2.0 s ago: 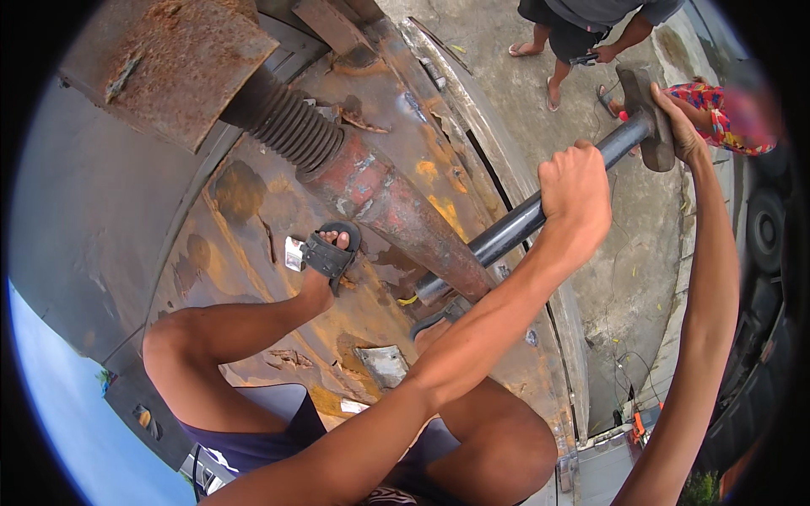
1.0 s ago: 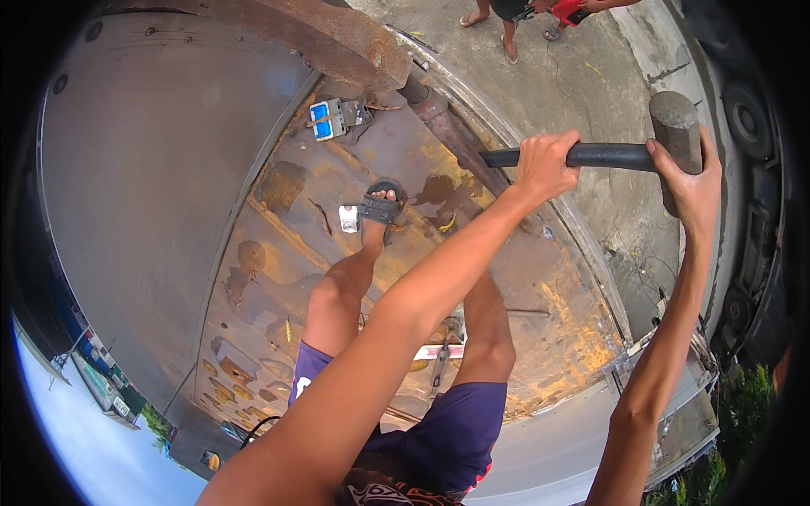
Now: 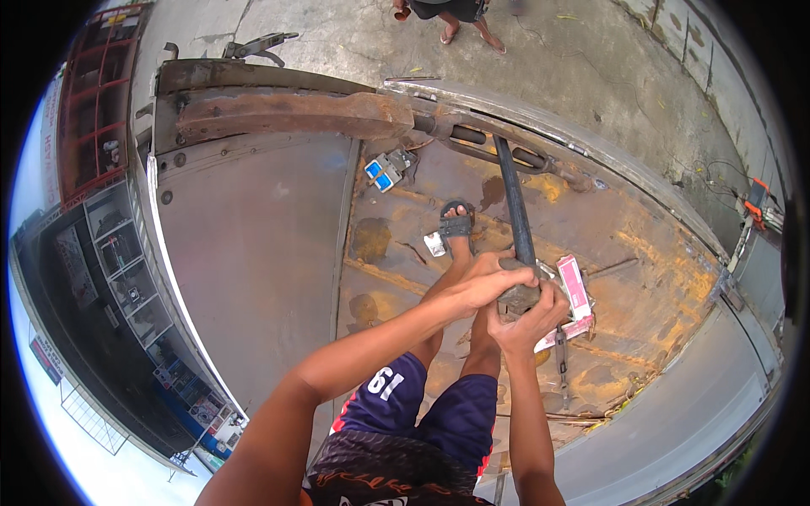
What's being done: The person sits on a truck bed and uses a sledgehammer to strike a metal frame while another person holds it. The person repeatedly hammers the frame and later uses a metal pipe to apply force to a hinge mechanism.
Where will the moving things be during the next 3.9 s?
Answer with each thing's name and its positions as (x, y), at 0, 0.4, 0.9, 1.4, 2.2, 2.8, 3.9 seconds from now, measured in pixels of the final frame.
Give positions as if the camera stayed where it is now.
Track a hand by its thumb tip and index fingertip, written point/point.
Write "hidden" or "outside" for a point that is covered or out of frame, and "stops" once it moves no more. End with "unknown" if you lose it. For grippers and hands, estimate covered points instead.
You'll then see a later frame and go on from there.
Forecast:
sledgehammer with black pipe handle: (520, 228) (525, 229) (523, 225) (493, 234) (474, 206) (480, 173) (485, 156)
rusty turnbuckle: (491, 144) (490, 144) (486, 144) (492, 146) (497, 142) (504, 114) (518, 121)
left hand: (533, 278)/(531, 277) (527, 302)/(522, 268) (525, 283)/(513, 272) (470, 281)/(466, 281) (434, 242)/(431, 232) (434, 205)/(431, 195) (425, 188)/(423, 181)
right hand: (494, 295)/(541, 278) (526, 273)/(545, 274) (526, 269)/(543, 276) (478, 274)/(491, 280) (445, 231)/(452, 231) (445, 195)/(452, 195) (453, 158)/(458, 165)

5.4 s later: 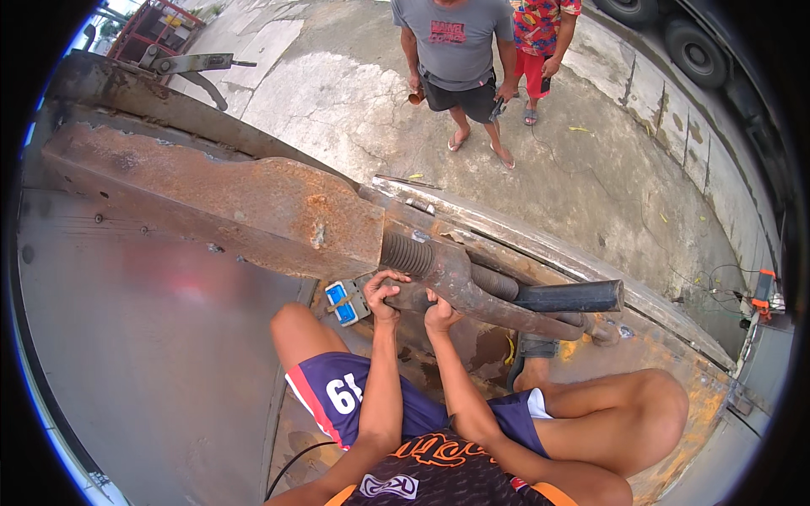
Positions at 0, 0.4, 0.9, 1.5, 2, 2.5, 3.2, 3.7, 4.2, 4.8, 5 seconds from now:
sledgehammer with black pipe handle: (525, 297) (529, 289) (451, 373) (556, 479) (670, 330) (616, 316) (591, 373) (517, 401) (490, 373) (486, 343) (475, 371)
rusty turnbuckle: (491, 293) (498, 281) (497, 306) (505, 296) (505, 296) (505, 296) (497, 297) (505, 298) (508, 283) (500, 285) (503, 292)
left hand: (391, 290)/(393, 276) (397, 281)/(401, 268) (361, 412)/(361, 402) outside unknown
right hand: (439, 281)/(445, 279) (441, 274)/(446, 272) (404, 382)/(409, 387) outside/(565, 468) (680, 353)/(662, 340) (619, 326)/(616, 317) (592, 391)/(594, 376) (502, 416)/(523, 403) (464, 394)/(478, 395) (457, 361)/(476, 357) (443, 399)/(456, 401)

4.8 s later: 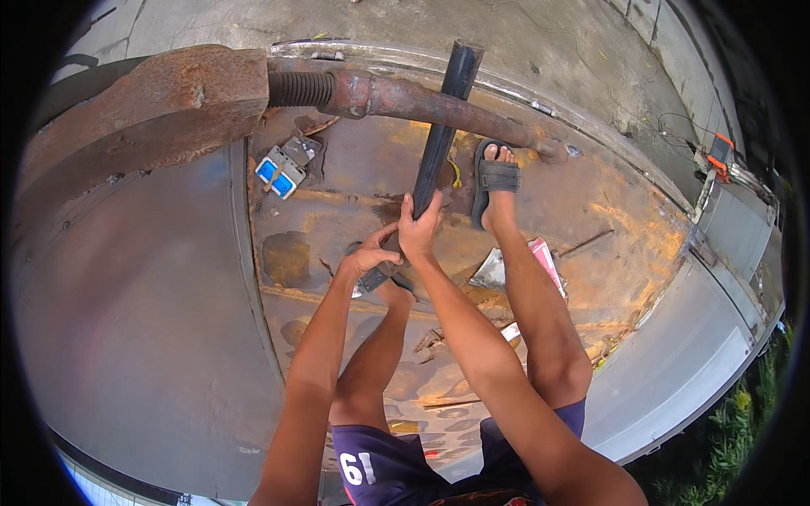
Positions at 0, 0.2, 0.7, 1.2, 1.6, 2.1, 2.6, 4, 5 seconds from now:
sledgehammer with black pipe handle: (429, 171) (425, 201) (508, 315) (636, 126) (618, 45) (646, 66) (695, 58) (498, 59) (605, 186)
rusty turnbuckle: (428, 106) (431, 109) (437, 108) (437, 108) (437, 108) (437, 108) (437, 108) (487, 116) (446, 132)
left hand: (400, 263)/(405, 228) (397, 312)/(396, 271) (490, 468)/(479, 408) (758, 186)/(739, 182) (699, 38)/(700, 45) (731, 78)/(736, 92) unknown
right hand: (404, 195)/(422, 187) (402, 237)/(415, 235) (476, 371)/(495, 341) (686, 180)/(636, 113) (682, 54)/(619, 29) (722, 115)/(708, 75) unknown

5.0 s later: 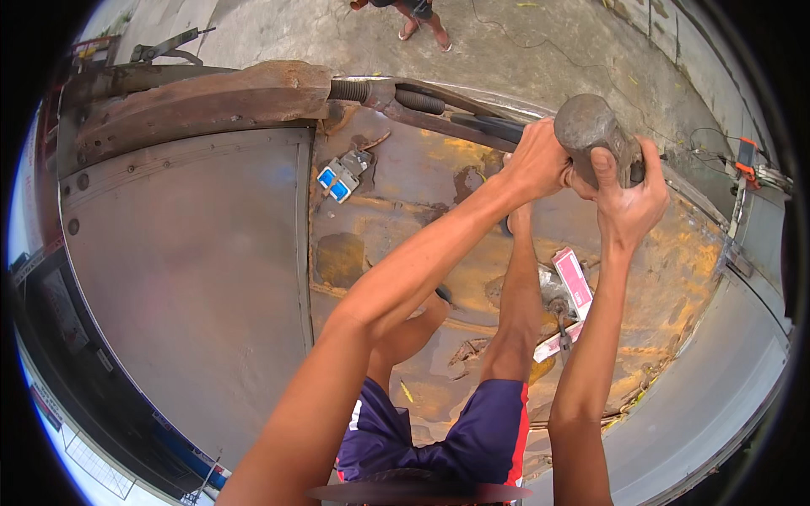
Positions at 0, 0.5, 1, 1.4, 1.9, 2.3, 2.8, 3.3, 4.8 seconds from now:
sledgehammer with black pipe handle: (567, 137) (523, 167) (505, 172) (497, 177) (492, 167) (470, 191) (448, 196) (445, 196) (445, 180)
rusty turnbuckle: (443, 114) (453, 99) (463, 76) (455, 62) (414, 67) (419, 97) (448, 102) stops
left hand: (593, 184)/(576, 149) (552, 218)/(563, 208) (534, 260)/(542, 243) (468, 197)/(452, 192) (521, 193)/(524, 191) (468, 276)/(458, 214) (418, 287)/(424, 212) (422, 279)/(426, 210) (427, 334)/(424, 320)
right hand: (582, 143)/(622, 137) (539, 262)/(583, 201) (562, 315)/(545, 212) (528, 316)/(514, 224) (498, 287)/(517, 217) (436, 318)/(459, 271) (413, 284)/(421, 264) (419, 281)/(417, 257) (460, 248)/(443, 228)

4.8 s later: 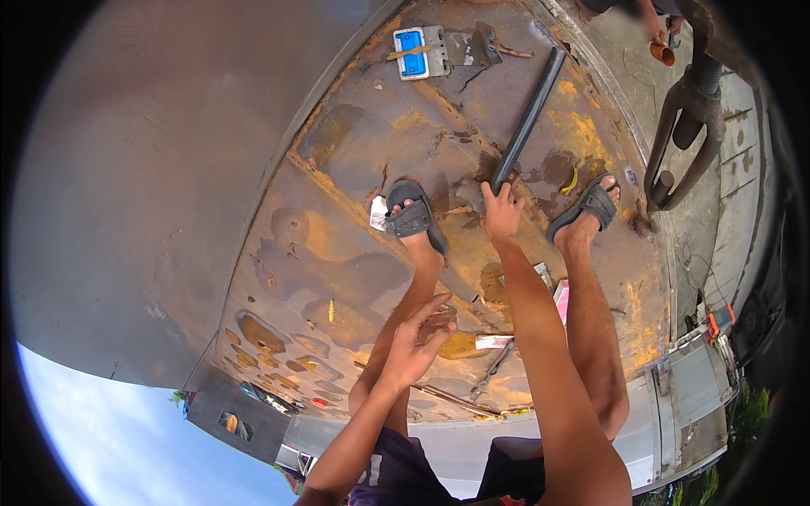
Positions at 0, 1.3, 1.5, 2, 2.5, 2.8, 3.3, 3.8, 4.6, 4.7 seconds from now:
sledgehammer with black pipe handle: (519, 139) (544, 125) (544, 125) (544, 125) (544, 125) (544, 125) (510, 125) (549, 298) (710, 246) (710, 218)

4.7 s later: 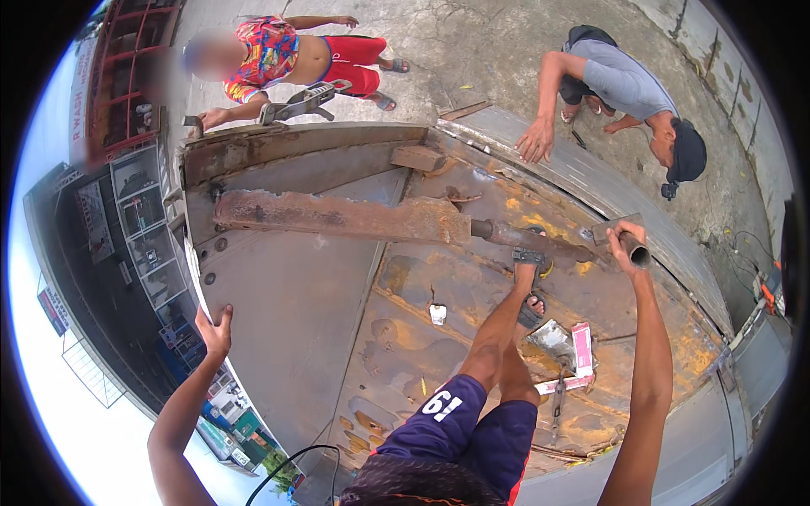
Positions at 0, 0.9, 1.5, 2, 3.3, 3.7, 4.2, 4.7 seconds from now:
sledgehammer with black pipe handle: (629, 244) (578, 171) (584, 130) hidden hidden hidden hidden hidden
left hand: (227, 305)/(216, 299) (242, 317)/(218, 304) (242, 319)/(217, 306) (240, 320)/(218, 304) (249, 288)/(233, 274) (246, 295)/(236, 285) stops
right hand: (609, 230)/(617, 239) (550, 161)/(562, 172) (553, 116)/(560, 126) (542, 99)/(543, 107) (426, 184)/(442, 171) (410, 160)/(428, 158) (404, 170)/(418, 144) (412, 171)/(426, 146)

